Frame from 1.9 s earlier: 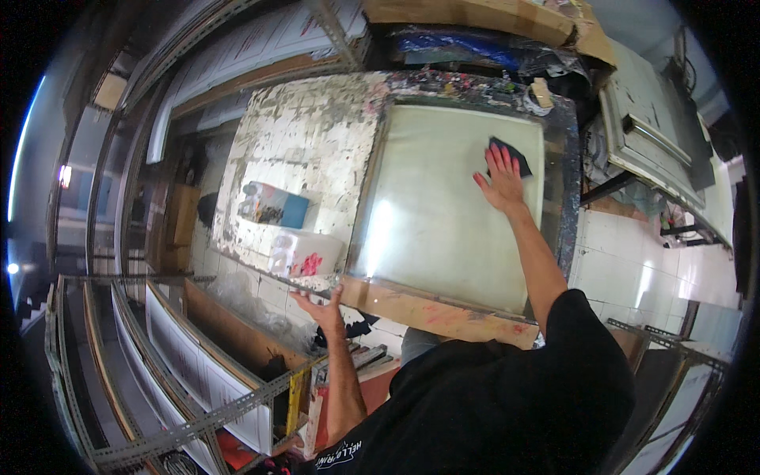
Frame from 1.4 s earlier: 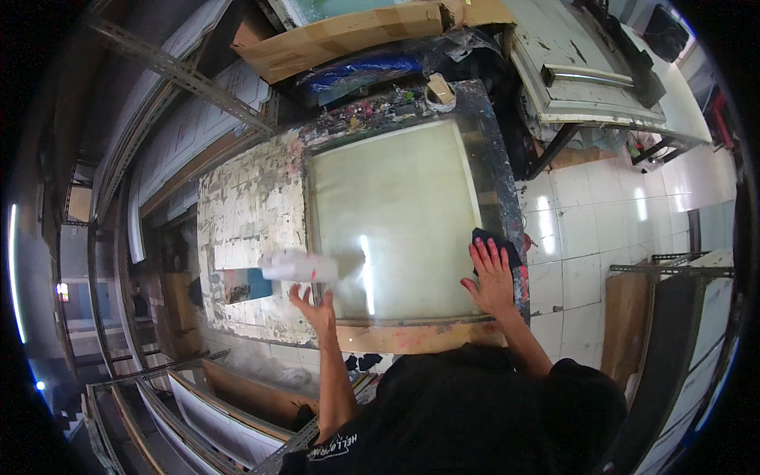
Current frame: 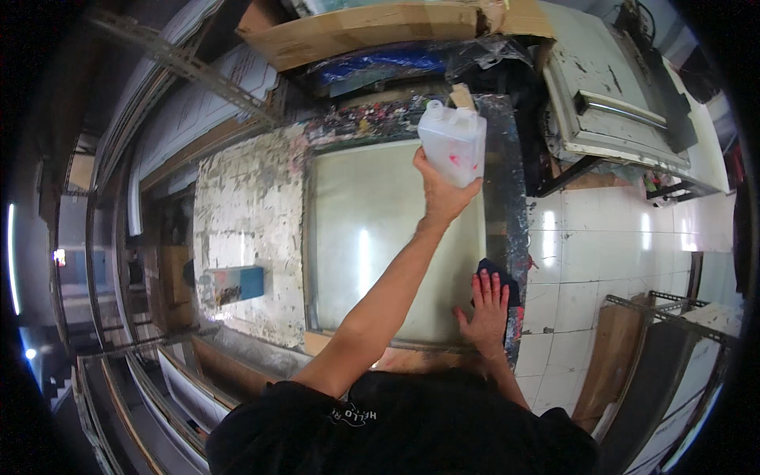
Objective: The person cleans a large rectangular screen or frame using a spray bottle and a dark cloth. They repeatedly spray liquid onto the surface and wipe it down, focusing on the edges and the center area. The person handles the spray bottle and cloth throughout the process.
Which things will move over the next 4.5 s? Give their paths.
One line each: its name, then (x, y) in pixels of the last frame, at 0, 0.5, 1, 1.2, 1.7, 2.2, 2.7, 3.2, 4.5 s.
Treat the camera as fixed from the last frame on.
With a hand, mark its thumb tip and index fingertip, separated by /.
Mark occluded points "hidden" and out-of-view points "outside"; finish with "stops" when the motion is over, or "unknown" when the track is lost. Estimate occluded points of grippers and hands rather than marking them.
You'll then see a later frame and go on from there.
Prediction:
dark wiping cloth: (499, 283) (500, 284) (504, 282) (483, 226) (332, 169) (331, 306) (326, 368) hidden (355, 338)
white plastic jug with red stains: (452, 141) (495, 126) (498, 129) (498, 129) (498, 129) (498, 129) (498, 129) (498, 129) hidden
clear bottle of blue liquid: (233, 285) (233, 285) (233, 285) (233, 285) (250, 325) (315, 418) (323, 418) (337, 416) (350, 345)
left hand: (475, 177)/(425, 146) (513, 163)/(464, 133) (289, 265)/(249, 293) (245, 277)/(217, 298) (266, 327)/(247, 328) (334, 416)/(315, 418) (339, 419)/(322, 413) (357, 416)/(338, 407) (443, 380)/(456, 383)
right hand: (458, 309)/(480, 276) (457, 308)/(482, 277) (473, 287)/(490, 261) (451, 238)/(463, 209) (320, 195)/(319, 170) (340, 319)/(324, 313) (332, 376)/(318, 366) (348, 415)/(334, 406) (358, 347)/(353, 337)

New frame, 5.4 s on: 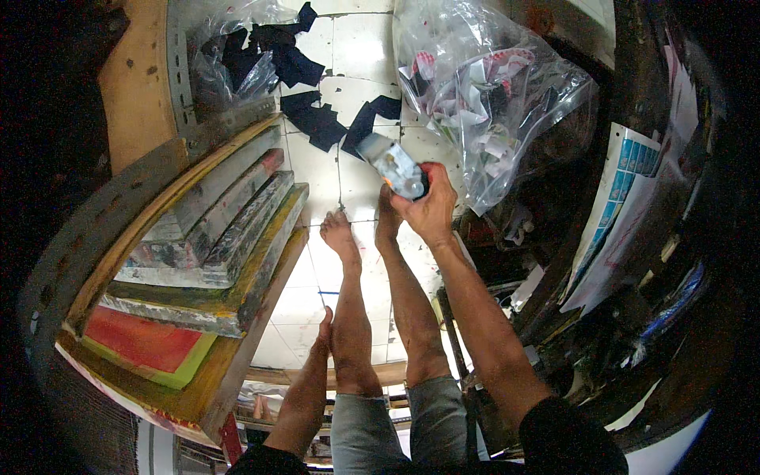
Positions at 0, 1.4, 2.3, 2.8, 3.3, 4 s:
dark wiping cloth: (423, 185) (435, 256) hidden hidden hidden hidden
bunch of dark fabric scraps: (334, 122) (334, 122) (334, 122) (292, 73) (290, 80) (228, 50)
left hand: (327, 305)/(354, 313) (360, 365)/(338, 343) (372, 363)/(336, 346) (386, 365)/(351, 349) (388, 363)/(354, 348) (370, 359)/(342, 339)
right hand: (396, 192)/(419, 168) (435, 242)/(441, 238) (358, 184)/(397, 157) (311, 89)/(318, 62) (299, 88)/(302, 68) (361, 167)/(394, 159)

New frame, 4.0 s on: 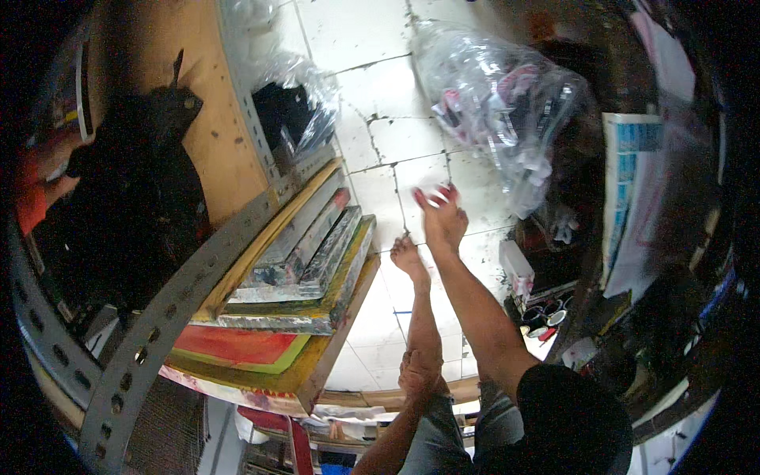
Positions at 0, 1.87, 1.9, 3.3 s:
clear plastic bag of used rags: (505, 109) (446, 103) (451, 104) (522, 80)
left hand: (441, 365)/(415, 349) (450, 112)/(441, 97) (453, 112)/(445, 98) (505, 292)/(491, 254)
right hand: (418, 194)/(446, 183) (472, 139)/(508, 131) (467, 136)/(507, 130) (507, 263)/(476, 239)

